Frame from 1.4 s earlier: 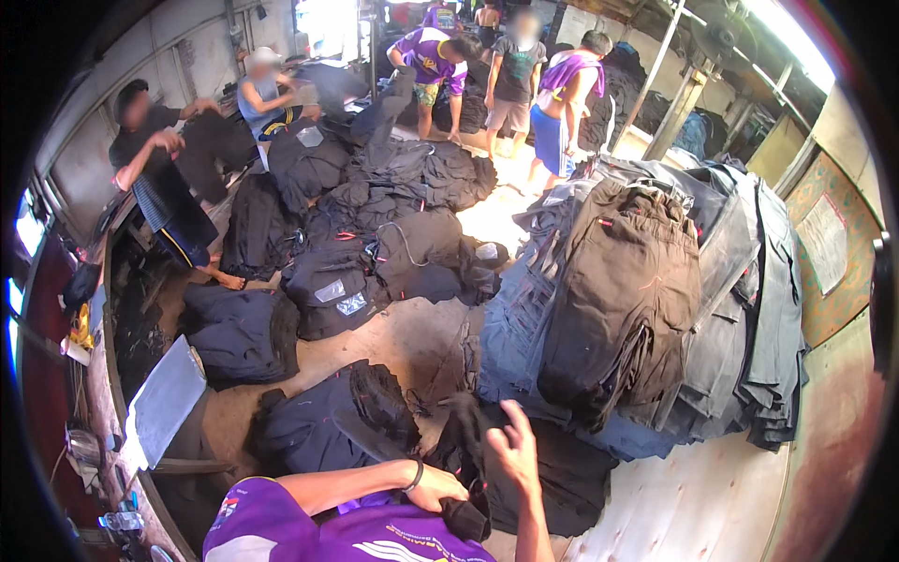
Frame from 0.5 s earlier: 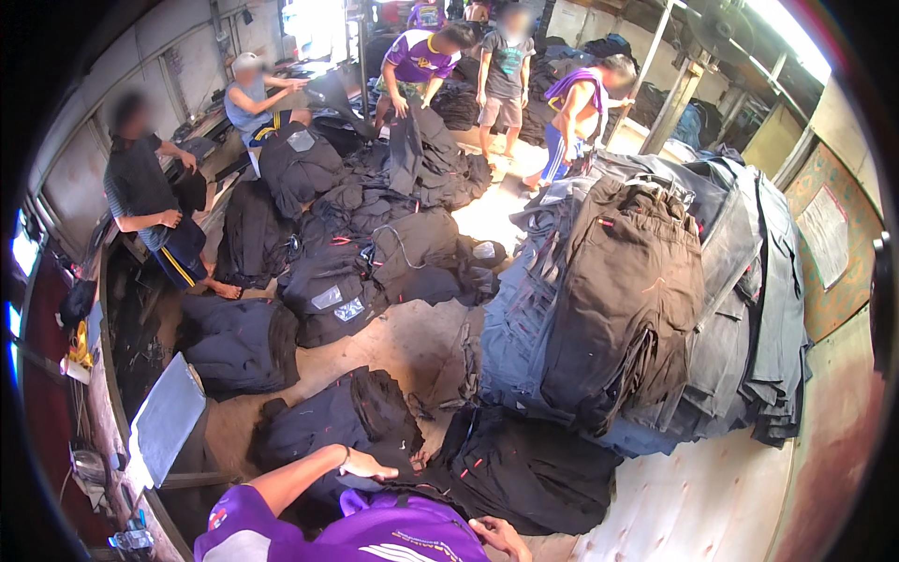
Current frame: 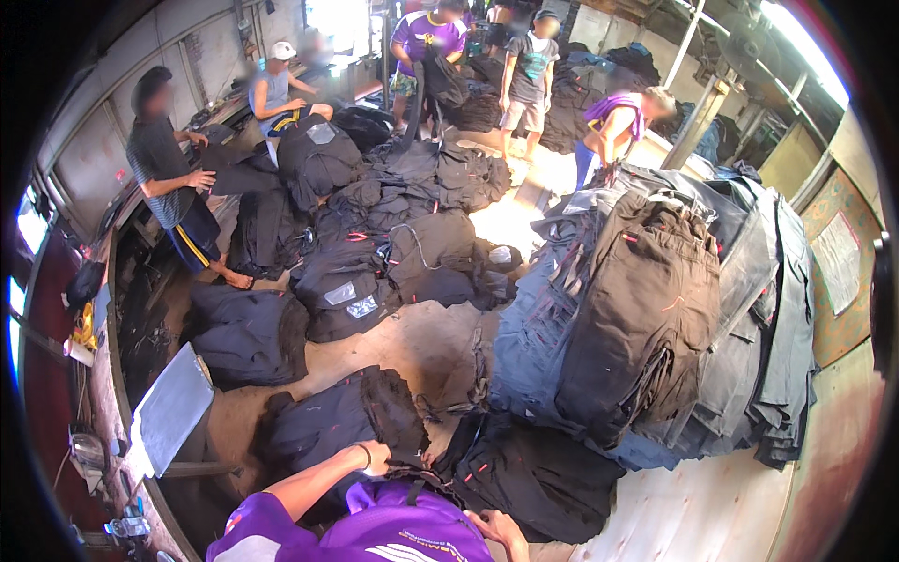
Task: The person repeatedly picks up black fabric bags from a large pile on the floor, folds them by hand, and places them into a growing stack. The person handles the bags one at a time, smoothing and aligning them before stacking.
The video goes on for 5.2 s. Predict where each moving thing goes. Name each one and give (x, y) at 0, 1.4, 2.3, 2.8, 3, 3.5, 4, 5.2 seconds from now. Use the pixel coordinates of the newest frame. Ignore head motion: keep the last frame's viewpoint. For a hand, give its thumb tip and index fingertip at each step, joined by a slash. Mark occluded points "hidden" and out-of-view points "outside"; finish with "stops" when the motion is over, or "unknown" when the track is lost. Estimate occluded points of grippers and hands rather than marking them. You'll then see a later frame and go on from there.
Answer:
black trousers with red tag: (426, 488) (475, 491) (528, 431) (506, 478) (476, 494) (487, 470) (580, 522) (537, 482)
left hand: (384, 468)/(385, 464) (424, 445)/(426, 443) (458, 370)/(471, 367) (429, 452)/(435, 450) (435, 428)/(433, 426) (386, 450)/(395, 453) (611, 464)/(606, 462) (580, 433)/(588, 420)
right hand: (472, 514)/(481, 517) (532, 526)/(531, 524) (610, 471)/(605, 452) (524, 549)/(524, 542) (526, 536)/(528, 530) outside/(502, 549) outside (529, 513)/(544, 495)

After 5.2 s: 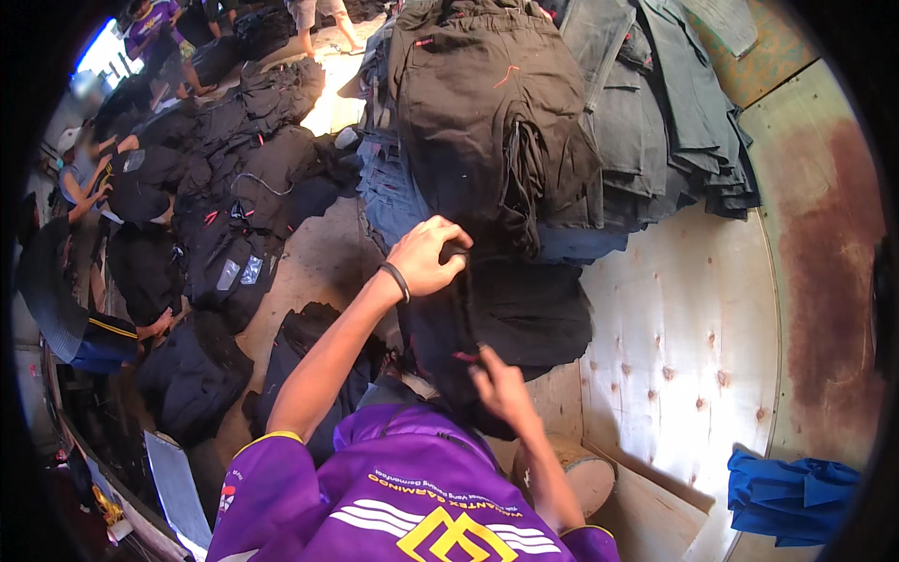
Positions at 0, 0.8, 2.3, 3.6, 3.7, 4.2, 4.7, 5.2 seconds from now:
black trousers with red thread: (492, 112) (492, 112) (500, 283) (428, 348) (437, 345) (414, 321) (437, 384) (431, 371)
left hand: (464, 261)/(468, 242) (357, 423)/(352, 426) (550, 410)/(523, 399) (445, 375)/(433, 370) (405, 355)/(411, 347) (435, 373)/(423, 360) (353, 371)/(351, 366) (384, 364)/(408, 342)
right hand: (476, 370)/(481, 342) (510, 329)/(519, 302) (469, 329)/(478, 305) (472, 357)/(467, 325) (479, 342)/(466, 310) (448, 377)/(457, 330) (495, 381)/(503, 378) (486, 371)/(495, 378)

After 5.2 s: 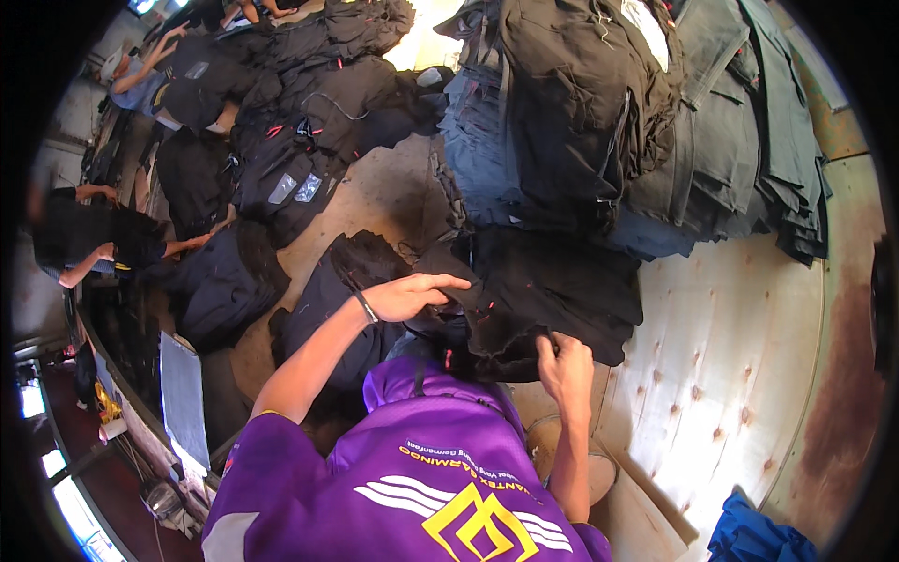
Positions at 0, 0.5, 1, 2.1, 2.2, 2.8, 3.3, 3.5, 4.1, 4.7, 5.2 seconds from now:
black trousers with red thread: (485, 323) (497, 327) (502, 341) (597, 319) (689, 330) (537, 356) (501, 323) (484, 304) (407, 311) (529, 282) (712, 364)
left hand: (440, 303)/(471, 286) (421, 326)/(418, 317) (429, 308)/(436, 296) (576, 238)/(573, 232) (692, 223)/(709, 204) (511, 295)/(512, 289) (477, 303)/(487, 292) (447, 304)/(460, 284) (390, 296)/(412, 279) (561, 212)/(566, 167) (423, 299)/(412, 294)
right hand: (543, 337)/(549, 347) (569, 344)/(574, 350) (573, 338)/(573, 347) (678, 372)/(674, 358) (752, 406)/(762, 385) (603, 400)/(602, 402) (541, 304)/(543, 312) (520, 284)/(527, 290) (459, 339)/(475, 321) (602, 347)/(606, 330) (743, 353)/(747, 318)

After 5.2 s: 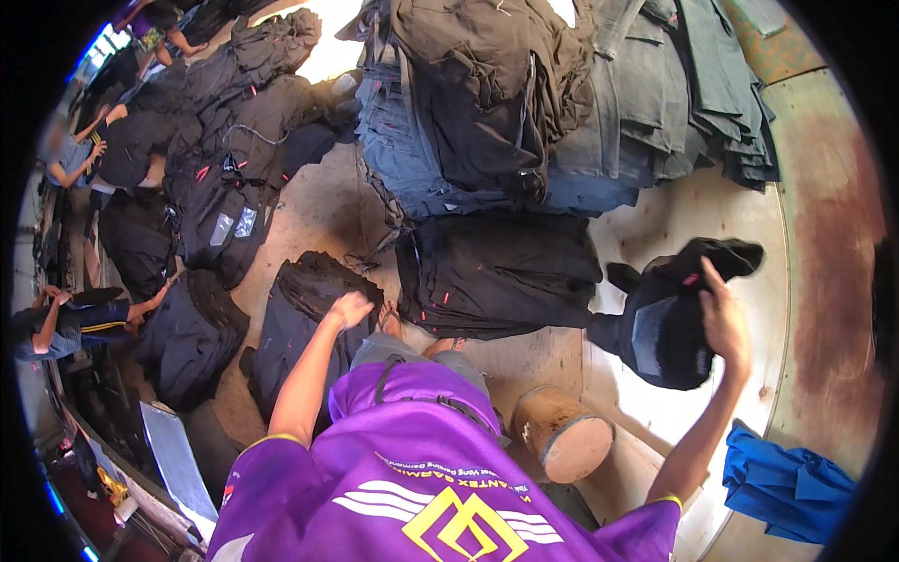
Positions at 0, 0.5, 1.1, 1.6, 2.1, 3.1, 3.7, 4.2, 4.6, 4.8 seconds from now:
black trousers with red thread: (671, 316) (473, 245) stops
black trousers with white patch: (485, 77) (485, 77) (485, 77) (485, 77) (485, 77) (485, 77) (466, 32) (471, 156) (468, 322) (432, 343)
left hand: (374, 308)/(363, 305) (347, 369)/(344, 370) (345, 302)/(343, 303) (342, 325)/(339, 327) (335, 314)/(335, 316) (345, 316)/(346, 317) (339, 296)/(343, 302) (405, 144)/(411, 139) (405, 384)/(433, 386) (389, 390)/(420, 385)
right hand: (707, 293)/(704, 257) (403, 325)/(408, 304) (515, 358)/(522, 355) (482, 368)/(493, 362) (477, 347)/(489, 340) (507, 257)/(512, 256) (475, 98)/(496, 92) (470, 315)/(483, 299) (516, 258)/(511, 237) (461, 313)/(455, 317)

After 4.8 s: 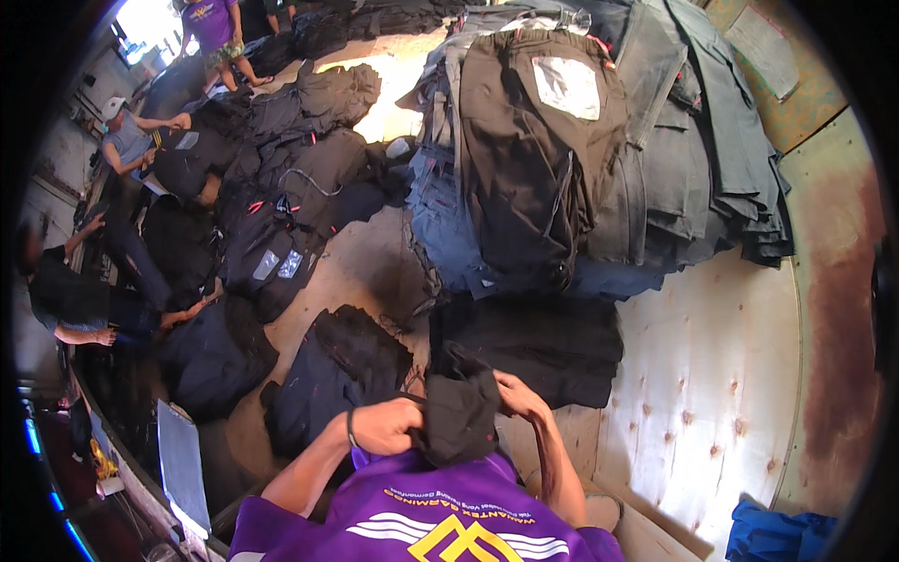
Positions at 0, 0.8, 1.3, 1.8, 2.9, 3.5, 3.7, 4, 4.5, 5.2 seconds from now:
black trousers with white patch: (457, 407) (452, 393) (436, 391) (429, 401) (541, 401) (694, 352) (508, 412) (575, 400) (627, 396) (533, 349)
left hand: (413, 442)/(442, 442) (377, 375)/(389, 371) (423, 424)/(395, 419) (398, 401)/(384, 395) (527, 341)/(526, 342) (575, 361)/(585, 359) (483, 342)/(482, 339) (589, 316)/(589, 320) (598, 287)/(617, 295) (488, 208)/(483, 205)
right hand: (486, 384)/(480, 388) (545, 439)/(542, 412) (489, 389)/(497, 376) (462, 435)/(468, 419) (607, 454)/(605, 452) (629, 479)/(635, 473) (569, 475)/(570, 474) (632, 475)/(634, 473) (618, 505)/(625, 501) (502, 431)/(510, 427)

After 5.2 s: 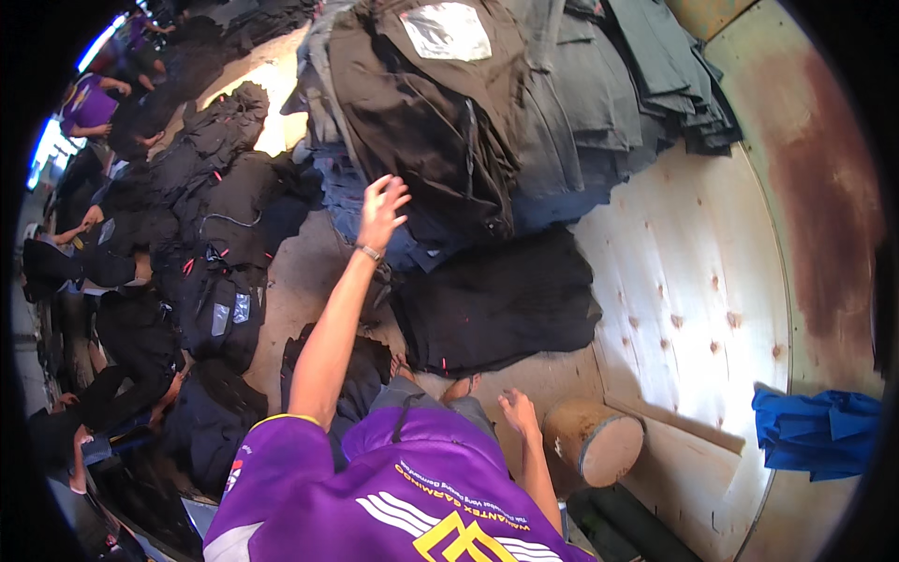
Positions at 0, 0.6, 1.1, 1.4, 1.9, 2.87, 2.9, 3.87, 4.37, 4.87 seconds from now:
black trousers with white patch: (428, 112) (429, 103) (431, 92) (519, 348) (593, 382) (485, 377) (481, 378) (502, 394) (492, 389) (565, 311)
left hand: (401, 187)/(397, 185) (391, 132)/(361, 135) (535, 228)/(521, 212) (525, 445)/(546, 405) (493, 324)/(501, 305) (416, 322)/(419, 292) (426, 328)/(429, 307) (446, 354)/(463, 343) (417, 346)/(420, 342) (485, 334)/(487, 330)
right hand: (499, 397)/(505, 389) (489, 392)/(493, 384) (493, 364)/(515, 337) (561, 354)/(574, 324) (633, 344)/(648, 321) (514, 367)/(505, 361) (513, 364)/(504, 360) (526, 378)/(534, 364) (553, 389)/(545, 374) (589, 393)/(585, 388)

